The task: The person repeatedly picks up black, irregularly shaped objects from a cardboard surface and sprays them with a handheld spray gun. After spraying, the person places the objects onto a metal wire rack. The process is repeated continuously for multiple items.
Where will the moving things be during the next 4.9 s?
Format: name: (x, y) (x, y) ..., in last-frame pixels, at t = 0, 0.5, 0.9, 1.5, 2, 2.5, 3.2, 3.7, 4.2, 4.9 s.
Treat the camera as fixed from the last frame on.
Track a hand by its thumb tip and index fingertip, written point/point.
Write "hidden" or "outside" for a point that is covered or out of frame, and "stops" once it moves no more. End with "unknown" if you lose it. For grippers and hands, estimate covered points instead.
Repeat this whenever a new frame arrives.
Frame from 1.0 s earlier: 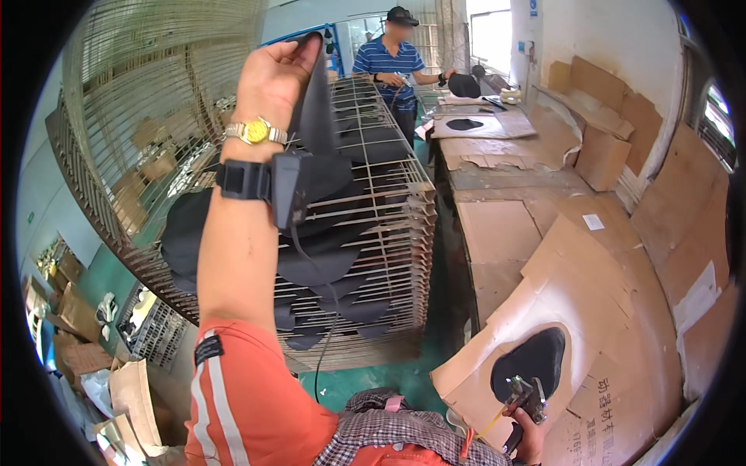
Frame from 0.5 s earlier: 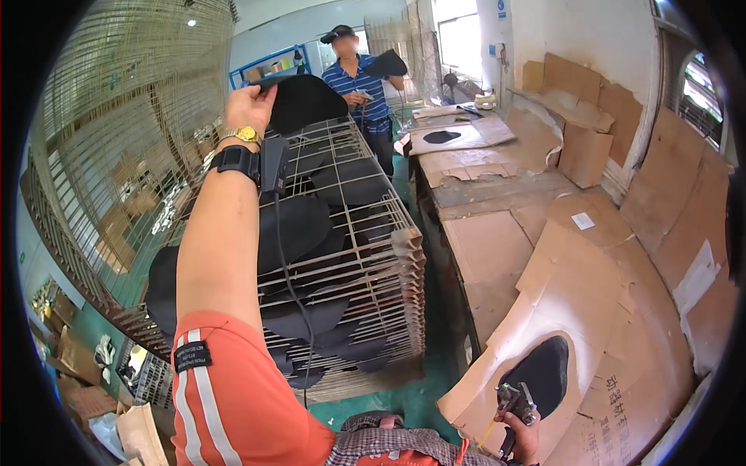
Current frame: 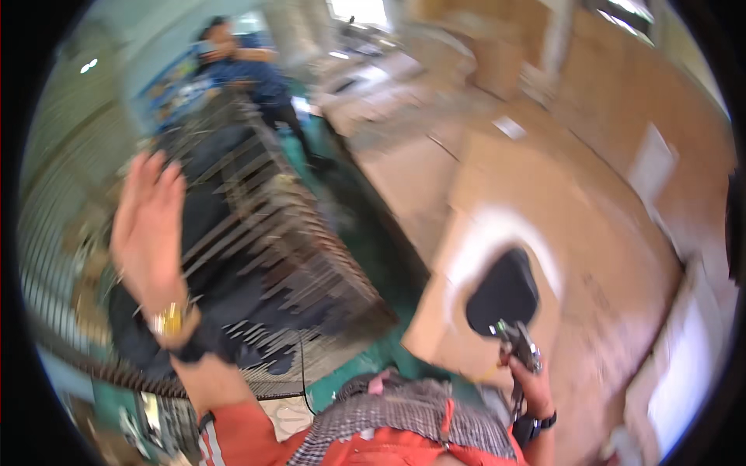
metal spray gun: (518, 345) (575, 429) (569, 437) (553, 452) (564, 437) (566, 456) (544, 382) (517, 355) (480, 358) (558, 443)
black fabric piece: (504, 294) (504, 294) (504, 294) (504, 294) (504, 294) (500, 296) (475, 272) (143, 157) (120, 246) (120, 246)
left hand: (131, 187)/(144, 158) (429, 261)/(437, 253) (437, 283)/(441, 279) (448, 306)/(450, 301) (463, 311)/(461, 305) (465, 311)/(464, 303) (440, 251)/(449, 223) (52, 155)/(63, 132) (61, 276)/(66, 279) (318, 249)/(346, 251)
right hand: (507, 362)/(510, 343) (555, 443)/(564, 426) (551, 449)/(560, 434) (536, 461)/(546, 444) (547, 447)/(558, 427) outside/(563, 442) (532, 403)/(536, 379) (515, 380)/(505, 349) (476, 381)/(469, 353) (541, 453)/(549, 436)

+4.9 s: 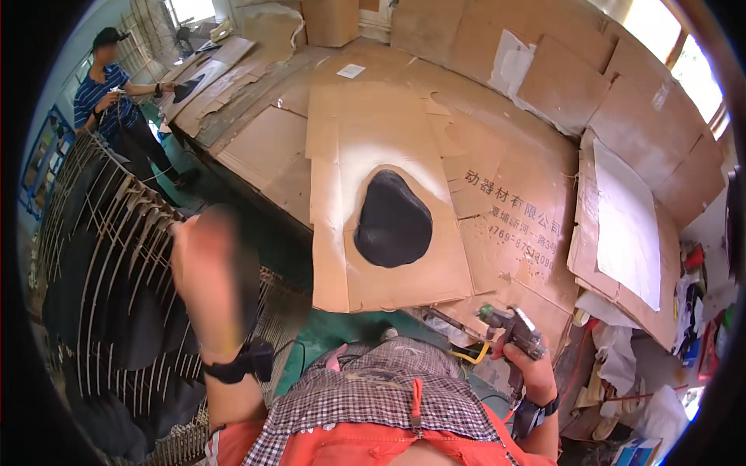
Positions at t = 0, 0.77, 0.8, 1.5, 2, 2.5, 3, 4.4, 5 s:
metal spray gun: (516, 331) (516, 361) (516, 357) (535, 331) (543, 355) (538, 328) (452, 279) (488, 353) (598, 437)
black fabric piece: (392, 221) (392, 221) (392, 221) (392, 221) (392, 218) (396, 209) (196, 167) hidden hidden
left hand: (177, 227)/(202, 219) (300, 233)/(306, 228) (304, 234)/(310, 229) (364, 256)/(357, 249) (364, 252)/(362, 248) (385, 227)/(382, 211) (200, 159)/(207, 113) (237, 227)/(267, 251) (554, 464)/(557, 463)
right hand: (505, 348)/(503, 329) (504, 375)/(506, 355) (503, 373)/(504, 354) (518, 349)/(518, 333) (531, 369)/(533, 340) (528, 343)/(526, 331) (448, 295)/(442, 270) (475, 370)/(483, 340) (590, 437)/(610, 426)

